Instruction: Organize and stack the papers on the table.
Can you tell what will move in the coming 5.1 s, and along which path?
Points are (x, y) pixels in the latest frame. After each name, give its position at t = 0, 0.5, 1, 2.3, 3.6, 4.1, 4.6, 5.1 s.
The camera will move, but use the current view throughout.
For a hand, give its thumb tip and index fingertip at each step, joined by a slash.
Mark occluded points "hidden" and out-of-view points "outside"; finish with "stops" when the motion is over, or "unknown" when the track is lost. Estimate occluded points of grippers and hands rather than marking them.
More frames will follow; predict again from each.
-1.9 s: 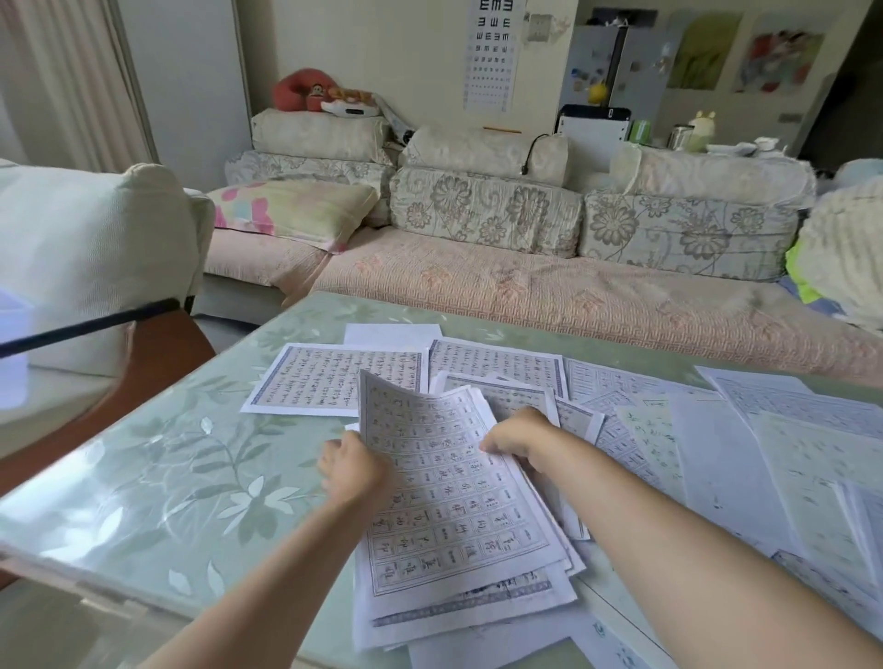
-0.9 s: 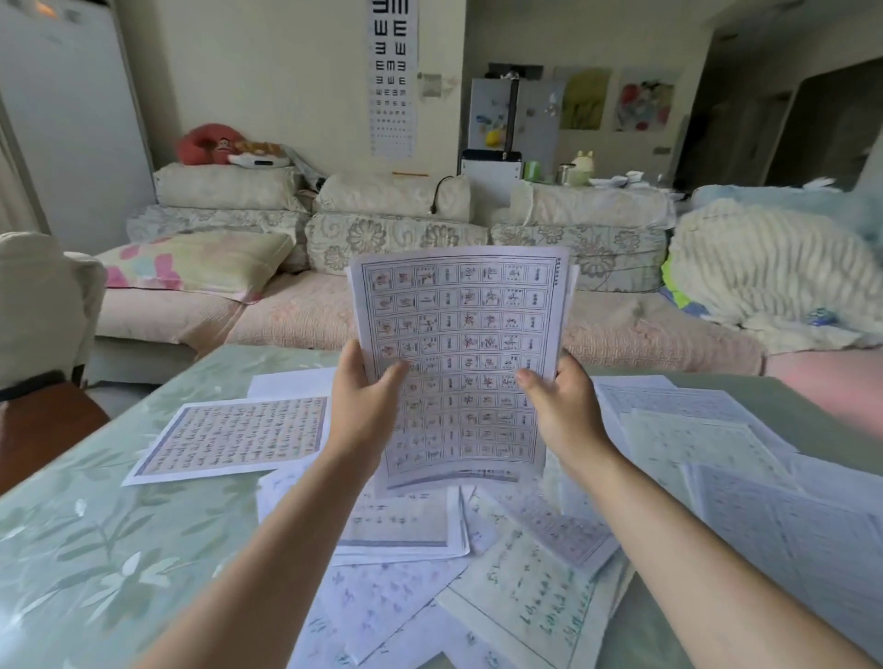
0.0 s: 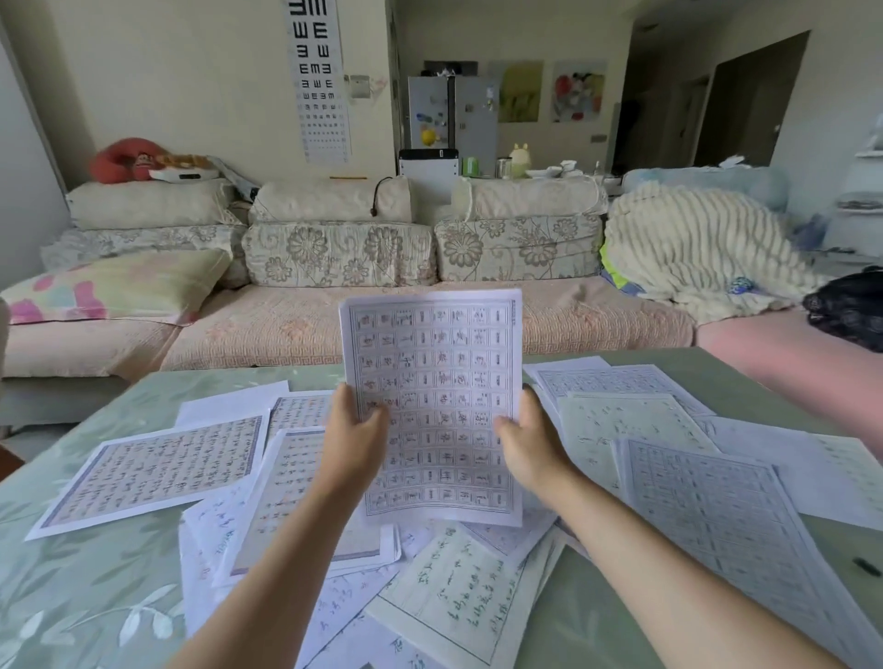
stack of grid practice sheets: (436, 404) (627, 477) (727, 549) (646, 485) stops
stack of purple-bordered poem sheets: (292, 499) (292, 499) (292, 499) (319, 485) (306, 502) (313, 461) (349, 513) (404, 485)
left hand: (385, 405)/(384, 390) (551, 449)/(564, 451) (632, 508)/(631, 508) (344, 579)/(338, 500) (287, 537)/(270, 497) (223, 480)/(172, 468) (274, 458)/(284, 464) (283, 492)/(260, 462)
right hand: (503, 419)/(492, 398) (692, 474)/(673, 450) (814, 555)/(818, 561) (366, 553)/(368, 515) (352, 475)/(377, 460) (377, 462)/(381, 449) (407, 481)/(398, 462) (455, 465)/(453, 459)

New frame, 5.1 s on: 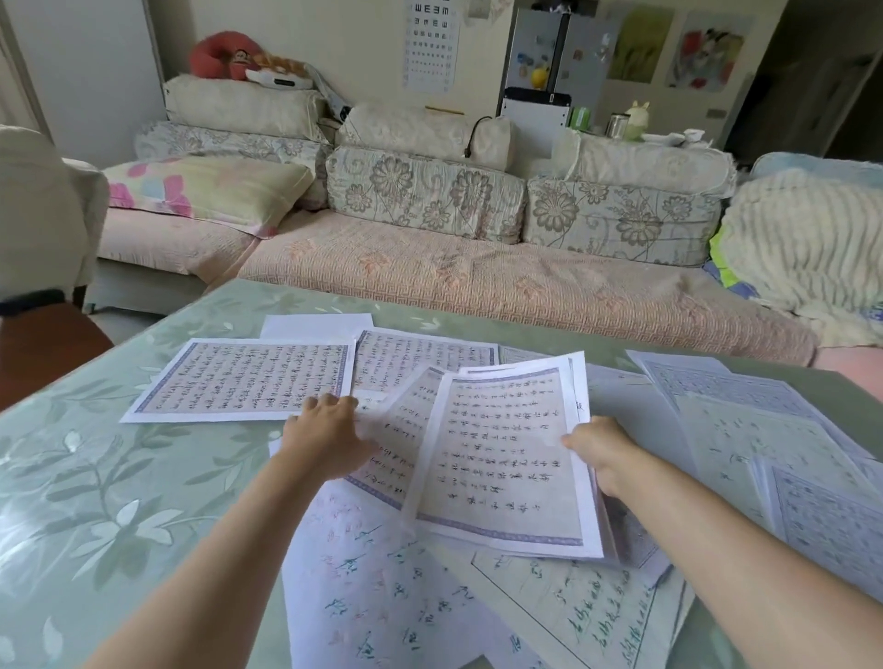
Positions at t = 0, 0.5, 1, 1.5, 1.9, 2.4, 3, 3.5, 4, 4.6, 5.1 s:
stack of purple-bordered poem sheets: (504, 455) (441, 457) (466, 468) (493, 475) (488, 484) (477, 571) (499, 600) (545, 626) stops
purple-bordered handwritten sheet: (246, 379) (246, 379) (267, 393) (271, 417) (372, 376) (487, 472) (466, 478) (498, 494) (502, 534) stops
small bunch of bordered handwritten sheets: (421, 356) (421, 356) (421, 356) (421, 356) (421, 356) (421, 356) (421, 356) (421, 356) (413, 370) (383, 375) (299, 367)
left hand: (379, 434)/(354, 396) (384, 428)/(370, 418) (372, 417)/(362, 402) (339, 424)/(343, 412) (368, 407)/(383, 407) (413, 484)/(475, 490) (402, 429)/(391, 400) (366, 413)/(355, 399) (297, 394)/(291, 385) (334, 393)/(332, 397) (262, 413)/(264, 393)
right hand: (566, 447)/(562, 439) (510, 432)/(531, 424) (514, 448)/(515, 425) (542, 462)/(538, 442) (530, 462)/(529, 448) (538, 477)/(527, 478) (512, 451)/(508, 425) (549, 461)/(550, 436) (346, 409)/(375, 362) (329, 455)/(335, 389) (358, 361)/(352, 411)

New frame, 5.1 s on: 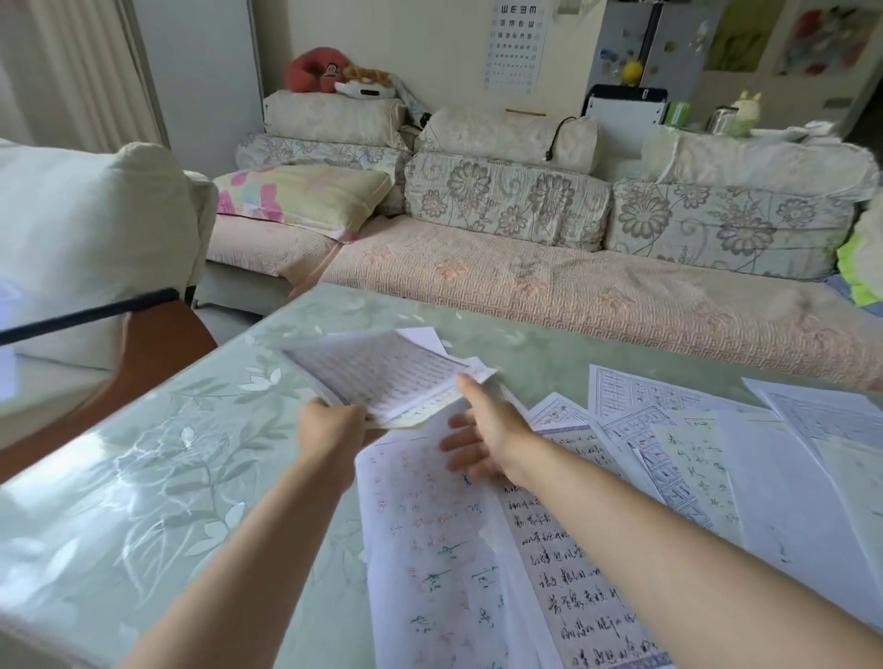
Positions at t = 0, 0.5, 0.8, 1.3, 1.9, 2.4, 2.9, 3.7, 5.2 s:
small bunch of bordered handwritten sheets: (386, 375) (462, 435) (554, 512) (684, 614) (662, 600) (754, 486) outside outside outside
left hand: (358, 425)/(359, 403) (377, 401)/(391, 422) (448, 474)/(447, 481) (536, 536)/(486, 449) (551, 544)/(504, 477) (581, 414)/(553, 423) (703, 373)/(658, 343) (709, 232)/(668, 242) outside
right hand: (455, 378)/(445, 428) (513, 449)/(508, 436) (593, 491)/(579, 468) (662, 542)/(659, 525) (652, 540)/(659, 516) (714, 470)/(715, 436) (828, 438)/(851, 394) (823, 430)/(825, 388) outside

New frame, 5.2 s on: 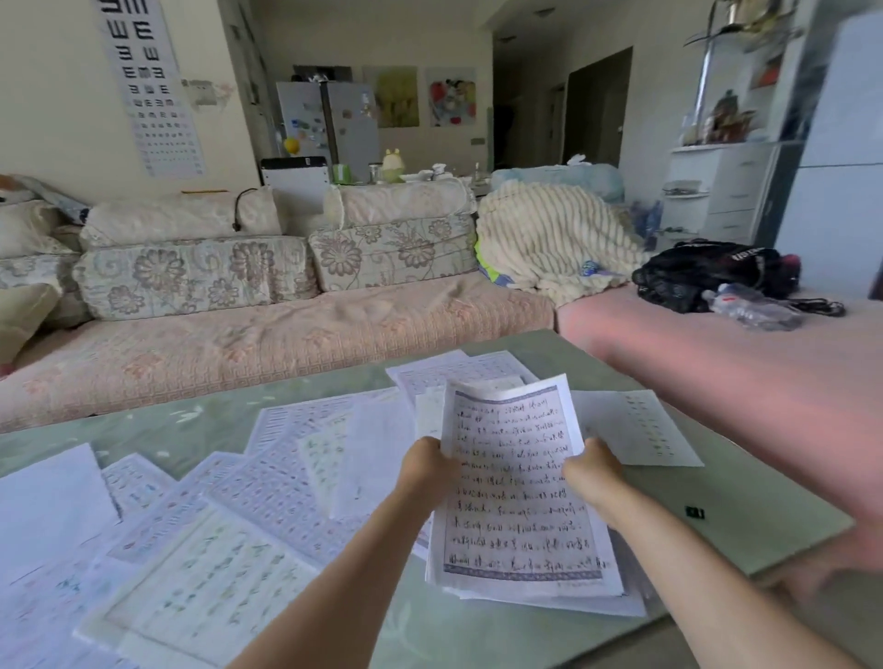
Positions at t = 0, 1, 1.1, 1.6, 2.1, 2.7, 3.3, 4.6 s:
small bunch of bordered handwritten sheets: (517, 490) (542, 483) stops
plain white sheet: (373, 452) (373, 452) (373, 452) (359, 438) (305, 449) (234, 515) (215, 532) hidden
green-ink handwritten sheet: (323, 458) (323, 458) (323, 458) (323, 458) (323, 458) (358, 443) (339, 424) (239, 526)
left hand: (447, 462)/(455, 463) (353, 487)/(346, 457) (332, 502)/(323, 467) (324, 511)/(302, 461) (292, 477)/(290, 483) (193, 523)/(178, 476) (254, 488)/(244, 417) (190, 580)/(174, 517)
right hand: (574, 468)/(574, 458) (377, 494)/(381, 470) (345, 510)/(354, 474) (353, 491)/(354, 464) (311, 495)/(285, 492) (316, 508)/(343, 464) (328, 446)/(311, 438) (272, 501)/(292, 483)

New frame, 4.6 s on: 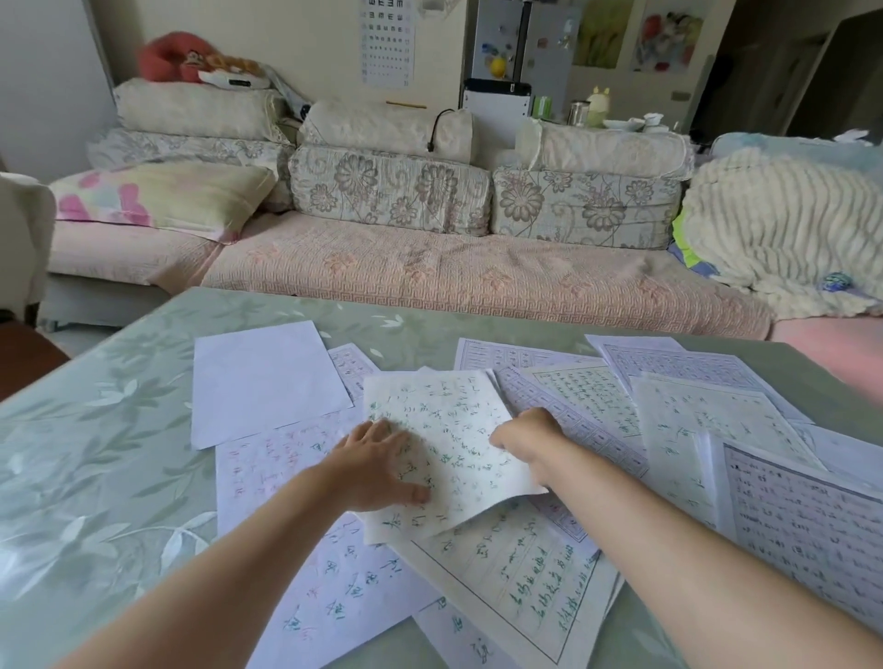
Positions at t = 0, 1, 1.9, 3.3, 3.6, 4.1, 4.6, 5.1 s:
green-ink handwritten sheet: (441, 448) (496, 483) (508, 449) (488, 501) (464, 496) (410, 488) (462, 452) (513, 471)
purple grid practice sheet: (559, 513) (590, 464) (628, 501) hidden hidden hidden hidden hidden
left hand: (433, 493)/(407, 422) (453, 434)/(435, 416) (460, 393)/(433, 376) (407, 441)/(409, 416) (366, 434)/(383, 401) (326, 406)/(337, 374) (404, 405)/(399, 404) (415, 436)/(357, 398)
right hand: (499, 442)/(512, 429) (552, 432)/(573, 396) (551, 428)/(547, 400) (529, 453)/(531, 445) (506, 443)/(516, 395) (451, 443)/(454, 423) (504, 441)/(502, 417) (545, 447)/(545, 425)

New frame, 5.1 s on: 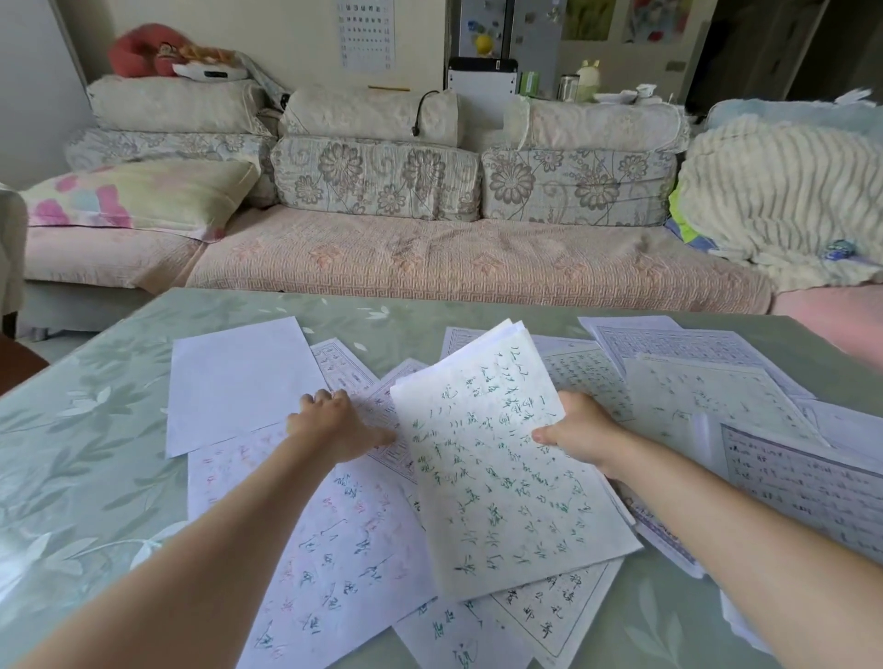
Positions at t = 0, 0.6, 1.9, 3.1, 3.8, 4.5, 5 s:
green-ink handwritten sheet: (504, 462) (487, 458) (301, 408) (262, 408) (327, 348) (496, 375) (489, 384)
purple grid sheet with red marks: (389, 414) (377, 396) hidden hidden hidden hidden hidden
blank white sheet: (243, 382) (243, 382) (243, 382) (199, 383) (334, 199) (501, 227) (491, 257)
left hand: (398, 432)/(338, 395) (366, 394)/(366, 374) (215, 404)/(211, 376) (221, 434)/(177, 399) (261, 328)/(246, 311) (433, 321)/(421, 306) (409, 218)/(407, 235)
right hand: (533, 437)/(534, 414) (525, 425)/(519, 402) (350, 392)/(353, 375) (296, 396)/(311, 378) (392, 350)/(385, 324) (556, 364)/(563, 331) (553, 367)/(543, 336)

